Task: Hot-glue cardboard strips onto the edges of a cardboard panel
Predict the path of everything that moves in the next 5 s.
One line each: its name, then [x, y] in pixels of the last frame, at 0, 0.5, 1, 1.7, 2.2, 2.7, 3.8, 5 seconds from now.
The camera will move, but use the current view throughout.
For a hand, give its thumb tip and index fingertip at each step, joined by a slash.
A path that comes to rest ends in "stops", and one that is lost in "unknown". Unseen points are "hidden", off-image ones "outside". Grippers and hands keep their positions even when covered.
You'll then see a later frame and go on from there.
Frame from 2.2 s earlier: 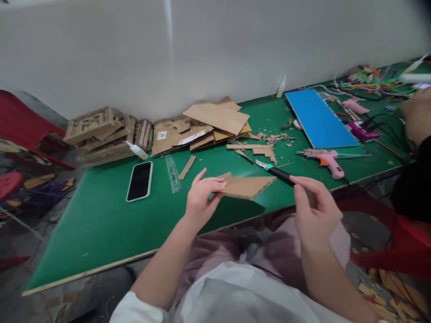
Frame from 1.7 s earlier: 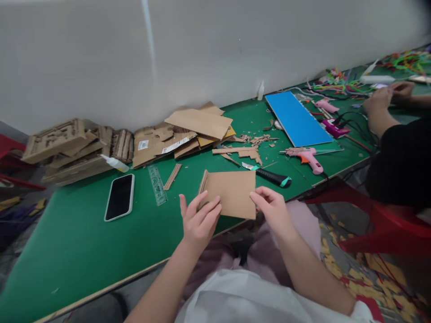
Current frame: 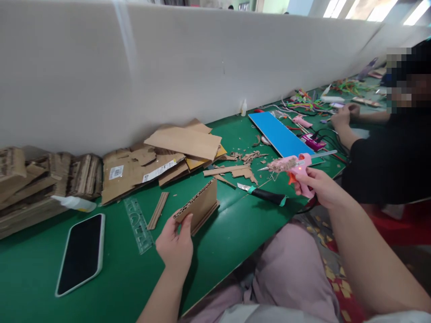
rectangular cardboard panel: [200, 206] [203, 209] [205, 209] [206, 207] [183, 198] [174, 201] [177, 202] [177, 203]
pink hot glue gun with orange trigger: [296, 166] [291, 160] [285, 156] [308, 157] [263, 189] hidden [237, 212] [239, 210]
left hand: [186, 215]/[181, 211] [191, 217]/[187, 212] [193, 218]/[188, 211] [195, 216]/[192, 212] [178, 218]/[175, 208] [175, 218]/[170, 210] [177, 219]/[175, 210] [177, 219]/[174, 210]
right hand: [292, 175]/[292, 179] [286, 161]/[293, 170] [282, 160]/[291, 164] [306, 163]/[294, 172] [245, 205]/[247, 198] unknown

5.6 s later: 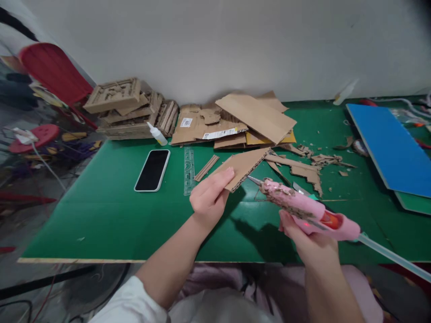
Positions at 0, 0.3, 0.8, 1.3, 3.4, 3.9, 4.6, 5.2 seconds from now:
pink hot glue gun with orange trigger: [309, 211] [312, 209] [315, 206] [321, 203] [310, 227] [309, 221] [311, 217] [318, 214]
right hand: [279, 213]/[285, 222] [284, 208]/[286, 217] [287, 206]/[290, 215] [291, 202]/[293, 212] [283, 222]/[287, 237] [282, 220]/[293, 237] [288, 217]/[294, 228] [298, 214]/[301, 227]

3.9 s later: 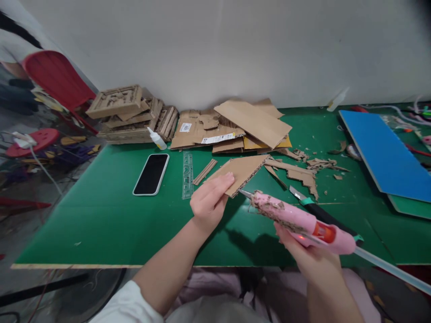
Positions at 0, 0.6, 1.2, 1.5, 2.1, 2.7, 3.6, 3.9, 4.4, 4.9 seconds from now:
pink hot glue gun with orange trigger: [303, 223] [306, 220] [312, 217] [314, 214] [321, 210] [327, 206] [336, 204] [325, 202] [310, 230] [308, 228]
right hand: [278, 223]/[288, 239] [284, 220]/[290, 231] [293, 217]/[296, 229] [293, 212]/[296, 227] [296, 209]/[302, 221] [300, 207]/[308, 225] [305, 202]/[307, 212] [301, 201]/[305, 211] [290, 221]/[293, 224] [287, 224]/[286, 229]

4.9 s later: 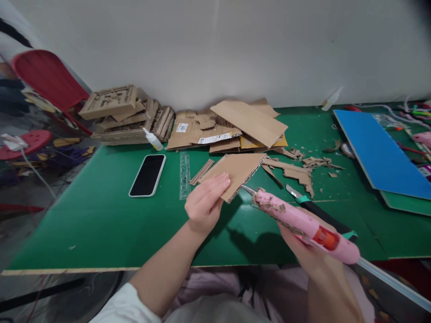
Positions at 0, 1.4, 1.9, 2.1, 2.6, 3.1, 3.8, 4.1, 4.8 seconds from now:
rectangular cardboard panel: [235, 173] [234, 170] [235, 170] [235, 170] [235, 171] [225, 171] [223, 181] [225, 195] [229, 220]
pink hot glue gun with orange trigger: [303, 225] [321, 221] [320, 189] [314, 186] [317, 193] [313, 183] outside [407, 211] [365, 201]
left hand: [221, 190]/[231, 183] [221, 186]/[225, 176] [221, 186]/[225, 177] [222, 185]/[226, 177] [221, 186]/[225, 177] [216, 179]/[214, 171] [200, 167]/[197, 165] [208, 176]/[206, 173] [218, 193]/[222, 190]
right hand: [283, 222]/[282, 227] [280, 218]/[282, 215] [302, 193]/[298, 196] [296, 198]/[299, 193] [298, 212]/[296, 207] [300, 218]/[300, 197] [430, 244]/[408, 223] [409, 233]/[391, 223] unknown

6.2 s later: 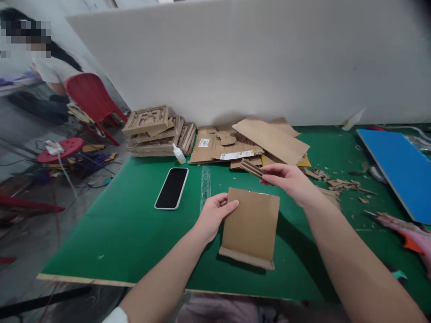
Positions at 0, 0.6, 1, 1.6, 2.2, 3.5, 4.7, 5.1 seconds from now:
rectangular cardboard panel: [251, 226] [254, 234] [254, 234] [254, 234] [254, 234] [254, 234] [259, 239] [259, 239]
narrow cardboard strip: [255, 170] [254, 189] [252, 201] [256, 199] [255, 202] [283, 210] [261, 203] [261, 204]
left hand: [239, 201]/[239, 198] [249, 210]/[239, 192] [237, 198]/[235, 190] [237, 199]/[237, 196] [238, 194]/[241, 200] [235, 211]/[230, 200] [257, 235]/[259, 227] [255, 231]/[256, 226]
right hand: [262, 176]/[257, 171] [262, 193]/[260, 193] [262, 203]/[258, 196] [271, 203]/[265, 193] [272, 192]/[269, 199] [287, 219]/[287, 219] [269, 204]/[266, 204] [268, 206]/[265, 206]

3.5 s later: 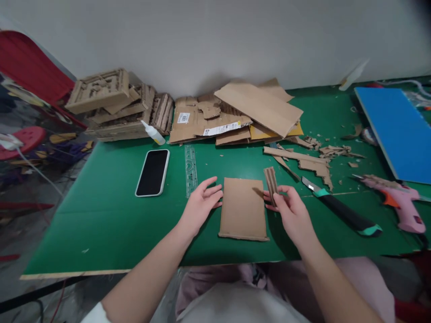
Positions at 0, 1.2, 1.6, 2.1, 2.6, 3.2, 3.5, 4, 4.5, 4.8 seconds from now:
narrow cardboard strip: [271, 185] [250, 179] [250, 181] stops
left hand: [222, 191]/[217, 180] [245, 212]/[247, 204] [243, 208]/[245, 203] [242, 208]/[245, 202] [247, 216]/[246, 199] stops
right hand: [275, 193]/[275, 193] [258, 180]/[255, 180] [257, 181]/[253, 181] [257, 183]/[253, 183] [258, 183]/[253, 184] [257, 182]/[252, 184] [264, 174]/[258, 176] [255, 184]/[251, 186] [253, 184]/[248, 185] [251, 183]/[247, 185]

